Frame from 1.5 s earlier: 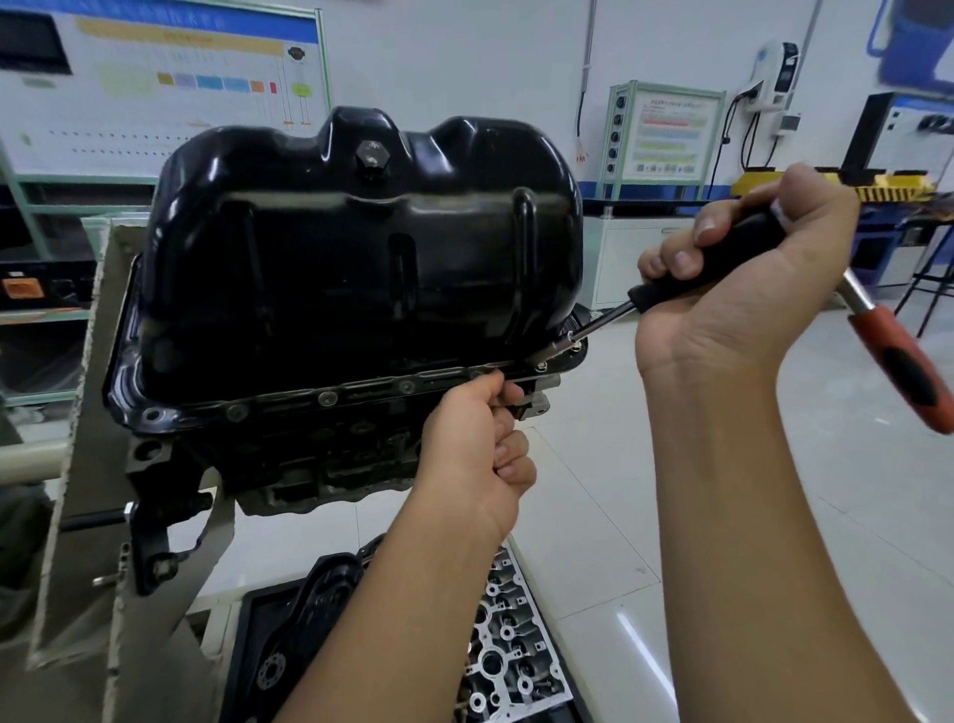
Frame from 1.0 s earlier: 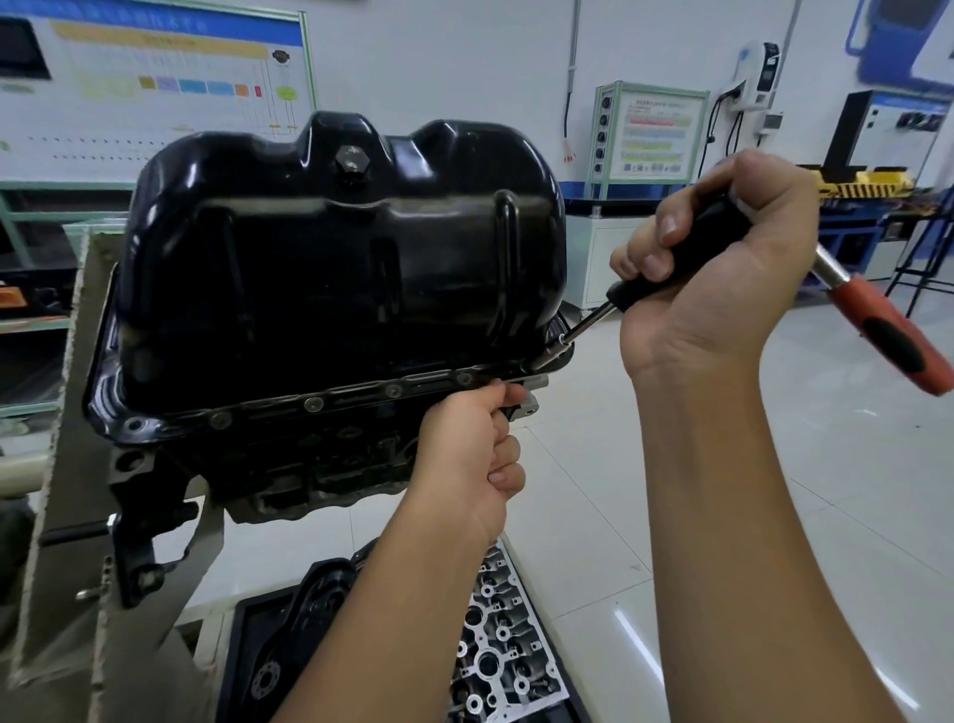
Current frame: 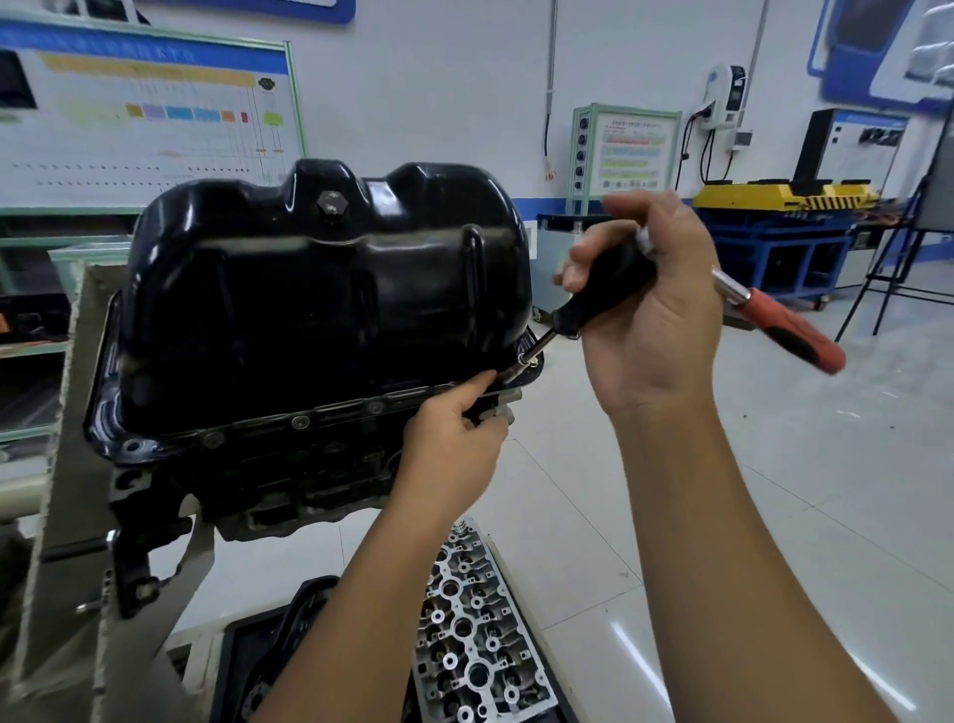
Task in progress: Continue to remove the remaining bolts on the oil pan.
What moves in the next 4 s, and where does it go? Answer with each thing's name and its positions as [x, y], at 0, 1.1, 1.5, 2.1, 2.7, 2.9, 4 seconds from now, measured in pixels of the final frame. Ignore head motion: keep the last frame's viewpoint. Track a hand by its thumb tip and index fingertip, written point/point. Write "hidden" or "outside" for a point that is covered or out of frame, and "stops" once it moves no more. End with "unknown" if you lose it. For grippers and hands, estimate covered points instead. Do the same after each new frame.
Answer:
red-handled ratchet with black socket driver: [619, 271] [610, 262] [634, 262] [652, 264] [634, 252] [622, 252] [671, 247]
left hand: [500, 418]/[498, 367] [523, 366]/[528, 347] [514, 371]/[517, 355] [515, 373]/[513, 362] [500, 380]/[505, 374] [498, 381]/[506, 374] [499, 388]/[501, 388]
right hand: [639, 206]/[602, 217] [593, 197]/[586, 251] [629, 202]/[616, 253] [648, 208]/[629, 255] [730, 171]/[631, 219] [723, 189]/[602, 216] [713, 203]/[688, 209]

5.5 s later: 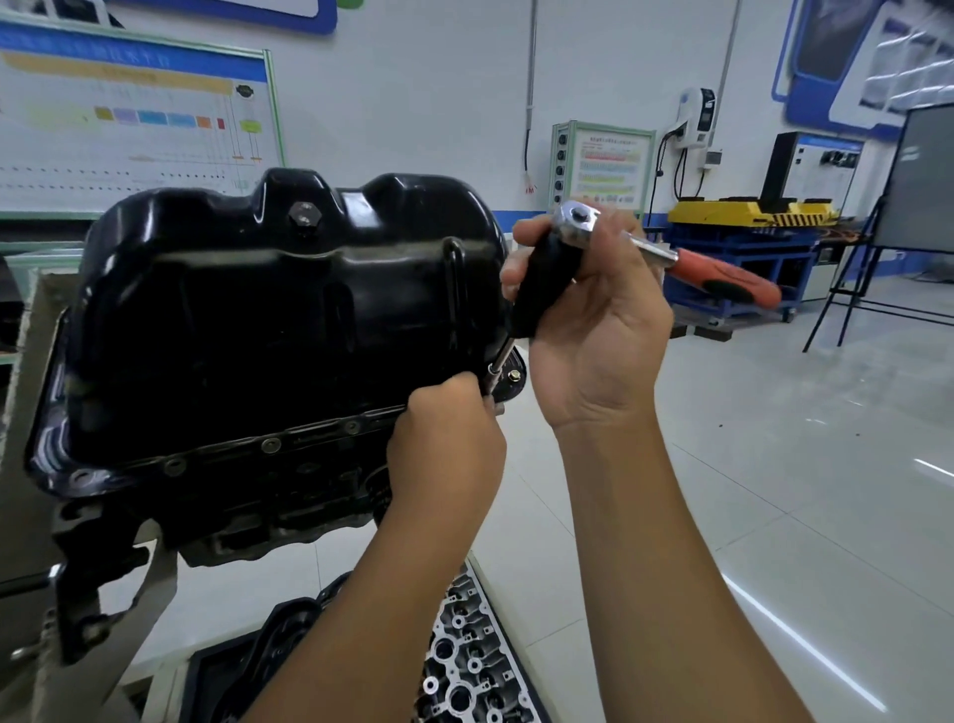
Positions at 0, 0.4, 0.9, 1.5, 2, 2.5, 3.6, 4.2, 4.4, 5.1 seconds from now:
red-handled ratchet with black socket driver: [559, 256] [535, 255] [536, 255] [551, 250] [552, 263] [577, 251] [565, 247] [553, 262] [576, 248] [544, 251]
left hand: [483, 391]/[474, 416] [510, 333]/[506, 366] [504, 342]/[505, 360] [510, 356]/[518, 363] [505, 354]/[510, 351] [509, 351]/[514, 342] [520, 353]/[511, 346] [518, 353]/[506, 353] [520, 356]/[498, 373] [508, 351]/[498, 378]
right hand: [587, 215]/[565, 222] [563, 217]/[554, 220] [565, 222]/[547, 220] [589, 201]/[558, 208] [562, 212]/[578, 216] [628, 203]/[574, 216] [605, 197]/[562, 207] [558, 205]/[580, 216] [627, 199]/[577, 205] [594, 200]/[540, 210]

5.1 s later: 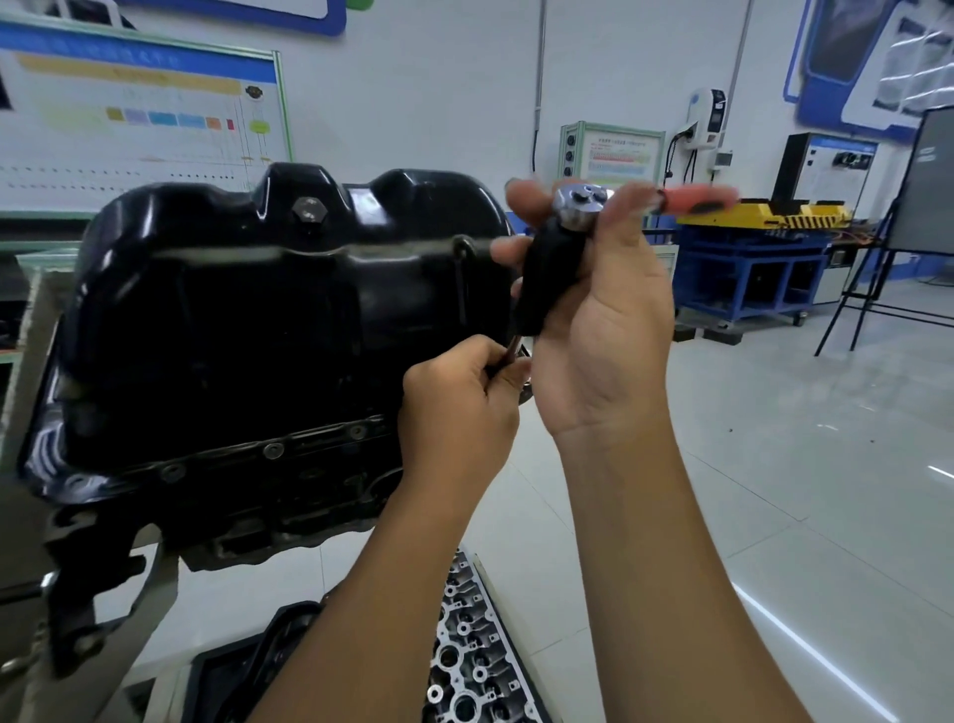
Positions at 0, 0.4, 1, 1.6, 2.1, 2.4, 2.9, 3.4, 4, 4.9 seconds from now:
red-handled ratchet with black socket driver: [560, 249] [576, 247] [562, 250] [587, 245] [562, 252] [570, 247] [576, 243] [555, 257] [591, 244] [590, 248]
left hand: [520, 354]/[509, 382] [522, 357]/[522, 376] [523, 354]/[524, 354] [529, 357]/[522, 371] [521, 358]/[520, 366] [523, 359]/[521, 363] [528, 357]/[503, 383] [525, 353]/[520, 353] stops
right hand: [616, 195]/[558, 205] [631, 197]/[573, 211] [581, 200]/[605, 202] [642, 189]/[585, 200] [568, 199]/[588, 204] [597, 194]/[588, 202] [605, 192]/[580, 204] [565, 203]/[596, 208] [635, 187]/[595, 195] [632, 193]/[598, 208]

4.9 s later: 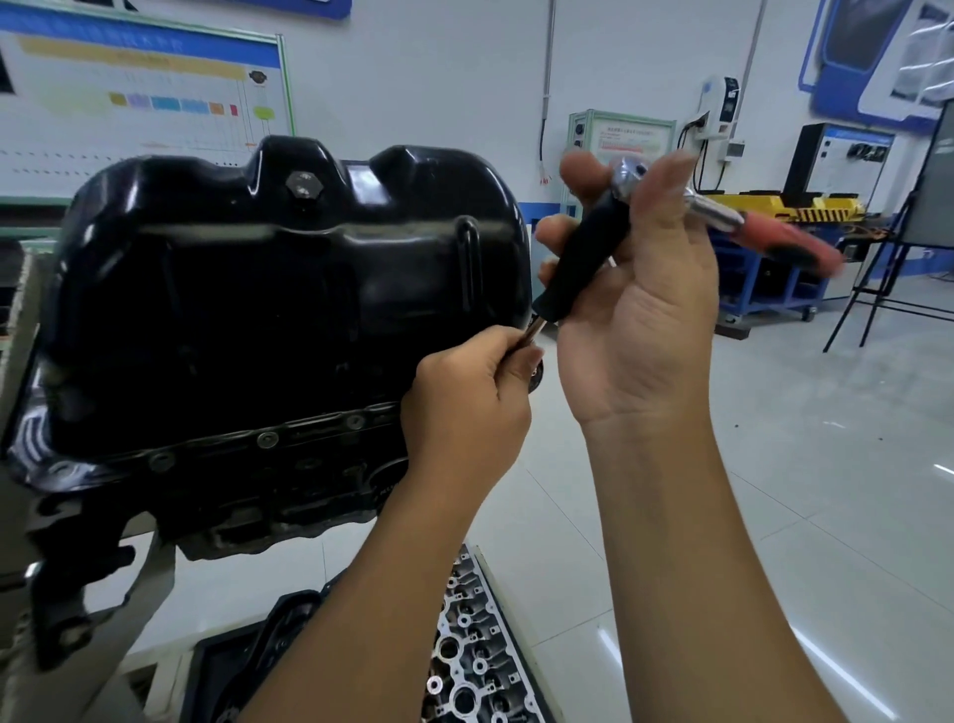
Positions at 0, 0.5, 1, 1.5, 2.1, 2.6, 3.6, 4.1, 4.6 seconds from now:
red-handled ratchet with black socket driver: [602, 228] [586, 232] [576, 222] [588, 223] [611, 224] [610, 228] [607, 221] [602, 225] [589, 231]
left hand: [528, 346]/[531, 344] [535, 344]/[506, 373] [527, 342]/[518, 359] [533, 341]/[528, 355] [529, 342]/[534, 344] [546, 344]/[523, 334] [540, 343]/[520, 364] [535, 341]/[527, 364] [542, 338]/[525, 348]
right hand: [650, 166]/[613, 183] [602, 168]/[616, 179] [602, 160]/[607, 175] [631, 156]/[604, 173] [678, 157]/[614, 175] [662, 150]/[634, 169] [696, 159]/[607, 177] [703, 164]/[613, 159] [638, 183]/[618, 162]

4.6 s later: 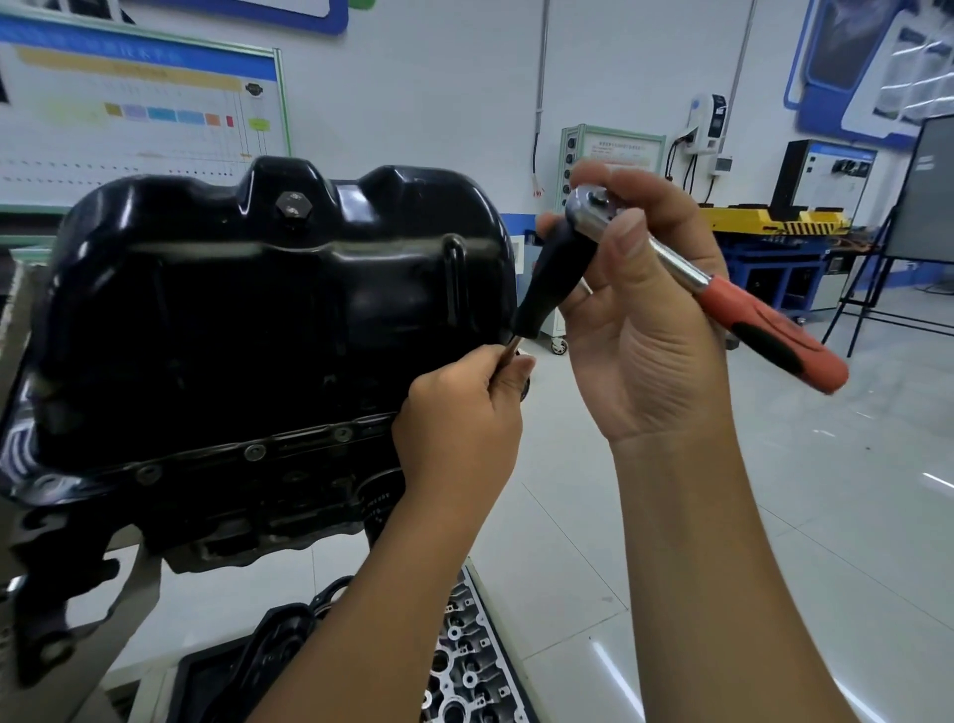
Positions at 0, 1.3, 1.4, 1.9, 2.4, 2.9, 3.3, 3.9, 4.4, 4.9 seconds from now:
red-handled ratchet with black socket driver: [568, 250] [569, 239] [559, 237] [541, 246] [582, 239] [602, 234] [608, 245] [605, 249] [596, 240] [580, 242]
left hand: [526, 352]/[511, 361] [514, 357]/[511, 362] [519, 355]/[506, 366] [517, 359]/[496, 383] [523, 359]/[511, 372] [492, 403]/[485, 406] [496, 463]/[497, 455] [492, 396]/[525, 417] [517, 345]/[533, 337] [525, 341]/[520, 341]
right hand: [607, 211]/[592, 188] [601, 208]/[611, 192] [594, 208]/[598, 187] [574, 185]/[567, 194] [643, 185]/[579, 192] [657, 184]/[593, 199] [649, 185]/[619, 198] [653, 172]/[609, 202] [643, 173]/[604, 199] [606, 173]/[608, 186]

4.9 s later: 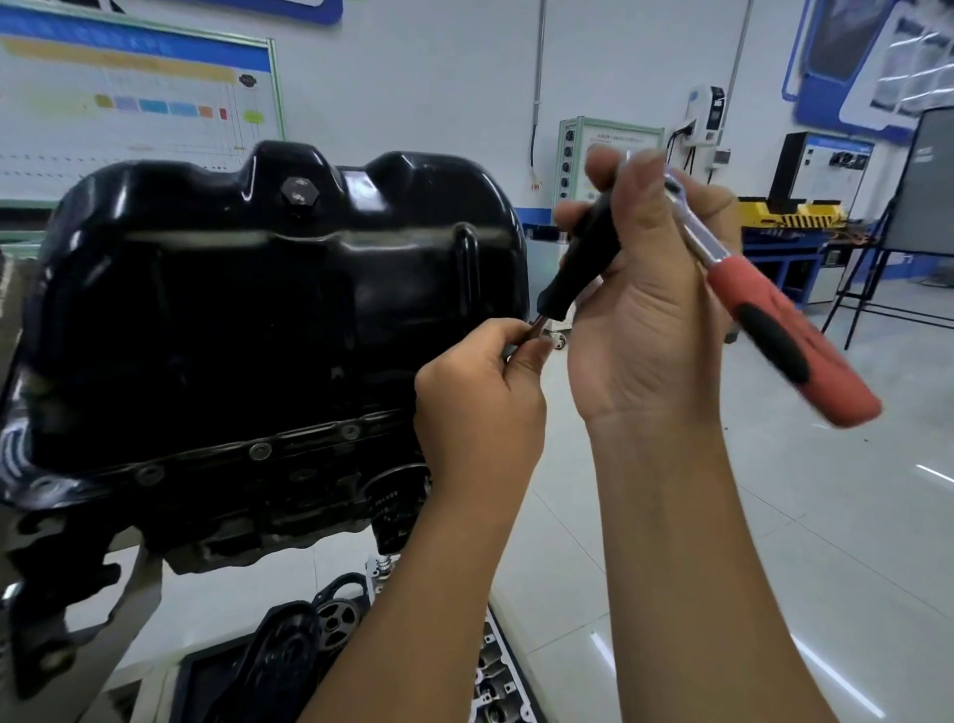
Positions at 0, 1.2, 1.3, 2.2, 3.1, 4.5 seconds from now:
red-handled ratchet with black socket driver: [601, 231] [596, 235] [608, 230] [590, 241] [609, 233] [681, 253]
left hand: [540, 335]/[535, 335] [539, 337]/[516, 371] [546, 335]/[516, 371] [543, 337]/[509, 377] [521, 347]/[524, 357] [493, 393]/[529, 406]
right hand: [635, 156]/[633, 170] [644, 157]/[599, 182] [680, 161]/[594, 174] [612, 147]/[618, 181] [679, 147]/[633, 173] [714, 180]/[687, 200]

